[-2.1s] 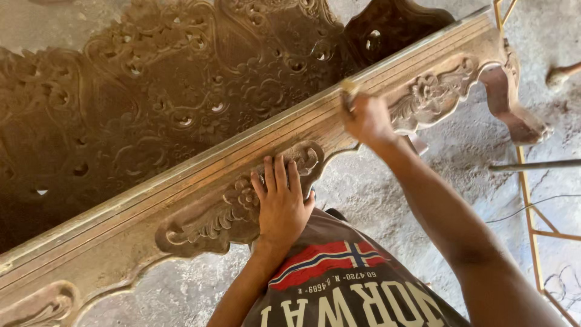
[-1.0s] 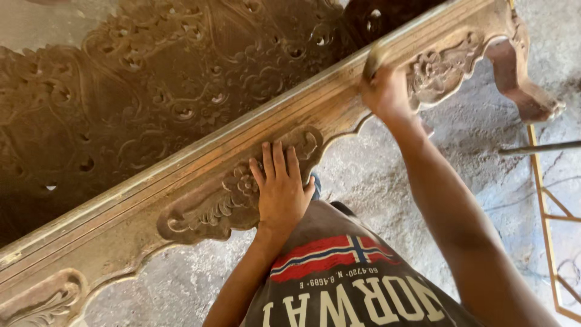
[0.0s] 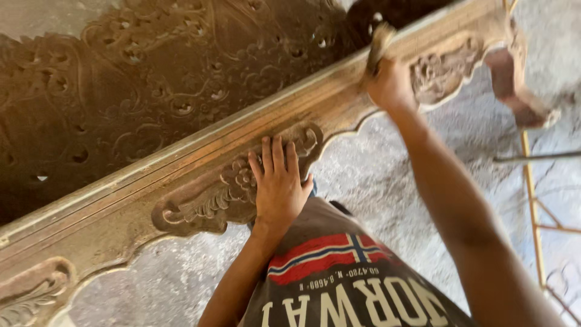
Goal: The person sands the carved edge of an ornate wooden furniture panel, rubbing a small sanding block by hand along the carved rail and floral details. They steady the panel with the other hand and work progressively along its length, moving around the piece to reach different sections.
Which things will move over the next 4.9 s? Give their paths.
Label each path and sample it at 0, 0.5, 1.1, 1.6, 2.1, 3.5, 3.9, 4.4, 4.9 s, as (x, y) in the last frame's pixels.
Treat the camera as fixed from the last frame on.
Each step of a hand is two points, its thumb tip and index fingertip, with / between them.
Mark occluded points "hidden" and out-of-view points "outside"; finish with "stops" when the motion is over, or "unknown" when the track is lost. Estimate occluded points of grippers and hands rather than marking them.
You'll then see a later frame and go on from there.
wooden-handled scraping tool: (378, 49) (399, 66) (419, 106) (415, 100) (415, 99) (373, 133) (372, 99) (372, 80) (316, 115)
left hand: (311, 174)/(290, 143) (309, 174)/(286, 141) (308, 171)/(286, 139) (305, 169)/(281, 135) (305, 171)/(282, 138) (304, 179)/(283, 148) (306, 183)/(286, 153) (305, 182)/(285, 152) (306, 186)/(285, 157)
right hand: (362, 75)/(364, 81) (366, 87)/(366, 99) (379, 99)/(384, 100) (375, 97)/(381, 99) (373, 98)/(375, 99) (339, 129)/(341, 130) (364, 95)/(367, 94) (352, 99)/(354, 108) (317, 117)/(320, 112)

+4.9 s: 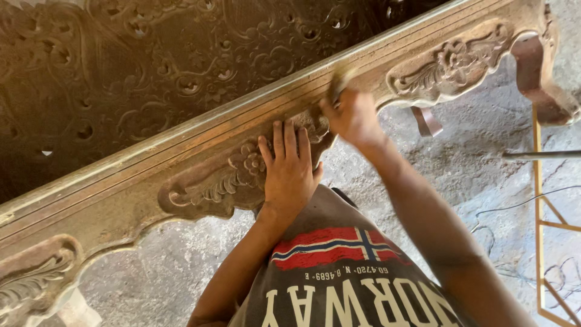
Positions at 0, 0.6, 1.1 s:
wooden-handled scraping tool: (338, 84) (334, 73) (382, 41)
right hand: (338, 87)/(342, 81) (344, 82)/(346, 91) (352, 71)/(354, 79)

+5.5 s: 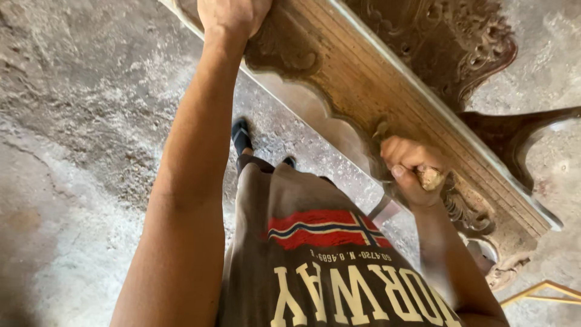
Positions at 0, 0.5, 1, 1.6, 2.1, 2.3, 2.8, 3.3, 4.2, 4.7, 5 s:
wooden-handled scraping tool: (416, 167) (431, 129) (424, 140) (416, 146) (399, 150) (420, 149) (423, 147) (421, 168) (425, 143) (442, 193) (430, 197)
right hand: (393, 158)/(401, 165) (419, 136)/(424, 142) (421, 124)/(427, 125) (406, 126)/(402, 134) (409, 132)/(401, 146) (401, 125)/(397, 137) (412, 142)/(407, 154) (392, 153)/(394, 161) (411, 148)/(411, 155) (408, 169)/(408, 180) (398, 166)/(401, 178)

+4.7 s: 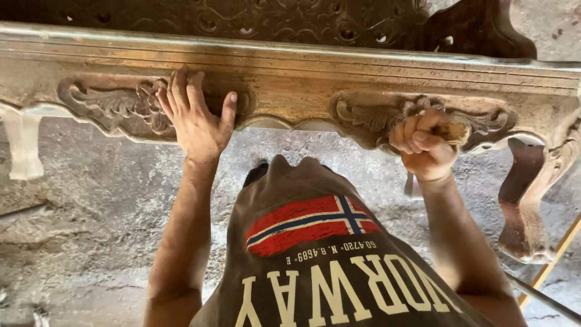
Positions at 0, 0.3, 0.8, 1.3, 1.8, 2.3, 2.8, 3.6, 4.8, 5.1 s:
wooden-handled scraping tool: (445, 133) (437, 141) (412, 126) (432, 134) (409, 121) (406, 118) (402, 105) (420, 95) (456, 96) (444, 93)
left hand: (233, 93)/(198, 71) (235, 95)/(201, 74) (234, 96)/(202, 75) (234, 96)/(203, 76) (232, 96)/(201, 77) (234, 97)/(202, 76) (231, 94)/(200, 77) (224, 83)/(187, 64) (218, 80)/(175, 69) (221, 84)/(183, 69)
right hand: (400, 131)/(408, 139) (392, 134)/(400, 141) (392, 137)/(401, 143) (395, 131)/(401, 139) (385, 128)/(394, 136) (370, 120)/(379, 130) (383, 113)/(393, 117) (402, 111)/(413, 111) (415, 92)/(420, 101) (416, 94)/(422, 83)

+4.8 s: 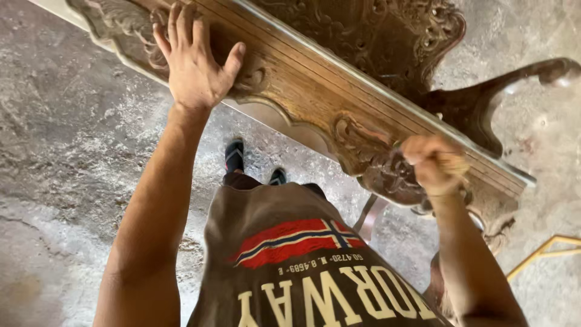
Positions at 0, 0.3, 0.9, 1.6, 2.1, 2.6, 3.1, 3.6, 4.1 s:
wooden-handled scraping tool: (443, 162) (432, 155) (388, 166) (420, 157) (424, 162) (424, 170) (390, 156) (408, 147) (423, 156)
left hand: (239, 45)/(200, 12) (241, 50)/(209, 16) (231, 79)/(228, 38) (227, 97)/(232, 62) (228, 101)/(238, 70) (229, 104)/(239, 72) (226, 103)/(236, 72) (249, 55)/(259, 14) (338, 78)/(360, 37)
right hand: (412, 143)/(412, 153) (409, 146)/(419, 139) (386, 147)/(393, 147) (379, 139)/(379, 146) (386, 143)/(380, 156) (391, 144)/(392, 153) (369, 127)/(367, 132) (383, 125)/(385, 135) (387, 135)/(372, 147)

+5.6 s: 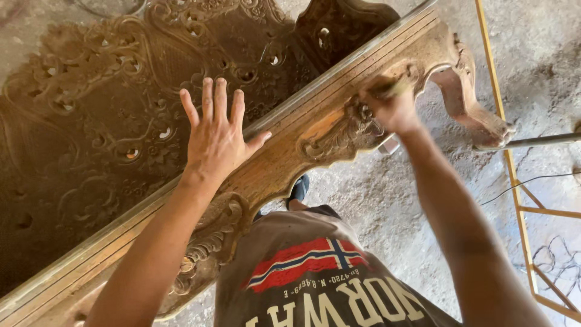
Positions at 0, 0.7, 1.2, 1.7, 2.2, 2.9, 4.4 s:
wooden-handled scraping tool: (390, 89) (414, 63) (294, 106) (373, 107) (356, 109) (352, 102) (335, 113)
left hand: (267, 136)/(236, 91) (269, 134)/(234, 91) (267, 133)/(232, 90) (269, 134)/(234, 91) (269, 133)/(234, 90) (268, 138)/(239, 93) (288, 121)/(262, 77)
right hand: (372, 85)/(372, 86) (387, 71)/(392, 52) (314, 101)/(316, 101) (343, 113)/(346, 111) (332, 112)/(337, 115) (326, 113)/(328, 119) (323, 111)/(324, 115)

